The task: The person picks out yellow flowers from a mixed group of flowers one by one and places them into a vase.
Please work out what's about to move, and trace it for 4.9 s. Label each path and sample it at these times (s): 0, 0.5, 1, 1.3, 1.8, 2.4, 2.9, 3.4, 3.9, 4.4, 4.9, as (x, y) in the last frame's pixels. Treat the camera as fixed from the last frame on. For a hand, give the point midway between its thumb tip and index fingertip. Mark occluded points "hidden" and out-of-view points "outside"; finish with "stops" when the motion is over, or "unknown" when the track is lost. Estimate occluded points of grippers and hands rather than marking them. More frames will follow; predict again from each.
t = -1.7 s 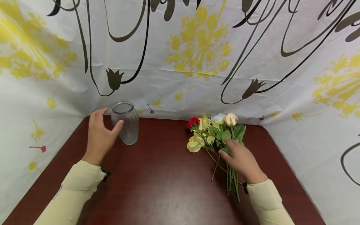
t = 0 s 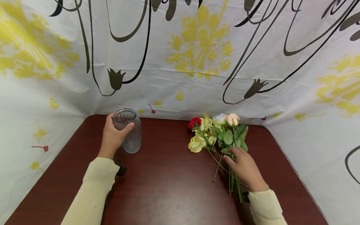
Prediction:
clear glass vase: (129, 131) (132, 138) stops
red carnation: (206, 139) (206, 139) (206, 139) (207, 144) (208, 145) (209, 141) (219, 133) (252, 128) (273, 134) (274, 144) (274, 151)
left hand: (127, 118) (131, 125) stops
right hand: (228, 153) (221, 151) (222, 155) (220, 156) (222, 157) (223, 152) (231, 144) (259, 144) (280, 148) (284, 160) (283, 162)

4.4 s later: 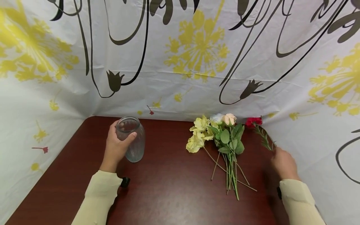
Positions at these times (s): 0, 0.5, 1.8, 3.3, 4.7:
peach rose: (231, 137) (231, 137) (232, 137) (253, 133) (265, 141)
right hand: (280, 158) (278, 160) (238, 153) (260, 149) (277, 155)

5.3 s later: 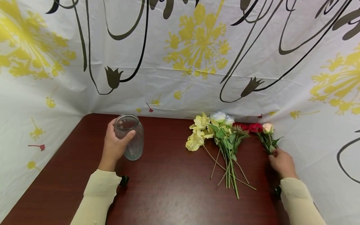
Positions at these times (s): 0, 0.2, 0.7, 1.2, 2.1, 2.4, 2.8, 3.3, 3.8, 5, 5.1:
dark red flower with broad leaves: (237, 137) (237, 137) (237, 137) (237, 137) (237, 138) (237, 137) (235, 134) (237, 130) (247, 128) (266, 128) (266, 129)
right hand: (276, 154) (271, 152) (257, 149) (244, 154) (235, 159) (236, 158) (238, 157) (245, 154) (254, 152) (278, 152) unknown

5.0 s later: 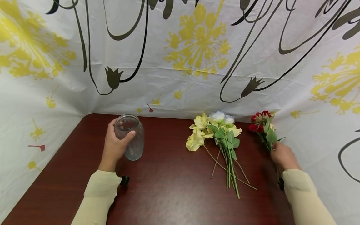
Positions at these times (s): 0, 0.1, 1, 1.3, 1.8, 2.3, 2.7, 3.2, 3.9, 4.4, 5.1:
dark red flower with broad leaves: (267, 128) (266, 129) (263, 139) (255, 140) stops
white rose with leafy stem: (222, 133) (222, 133) (222, 133) (222, 133) (222, 133) (222, 133) (222, 133) (222, 134) (224, 133) (227, 131) (249, 126)

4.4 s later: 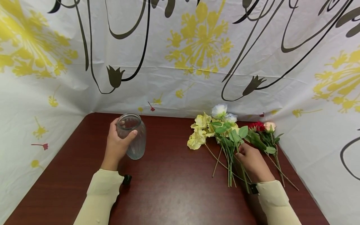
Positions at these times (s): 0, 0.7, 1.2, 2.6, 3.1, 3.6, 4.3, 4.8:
white rose with leafy stem: (229, 130) (251, 125) (268, 128) (267, 136) stops
right hand: (242, 154) (261, 148) (281, 149) (273, 153) (248, 154) (239, 162) stops

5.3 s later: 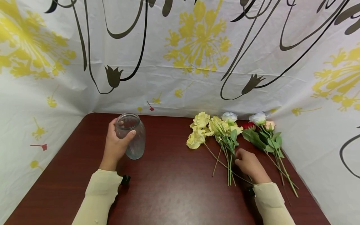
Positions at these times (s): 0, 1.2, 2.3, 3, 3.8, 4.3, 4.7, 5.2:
grassy sprig with tiny yellow blossoms: (227, 140) (236, 131) (278, 140) (274, 140) stops
right hand: (240, 160) (250, 151) (290, 155) (286, 154) (248, 155) (237, 159) (236, 161) (238, 157)

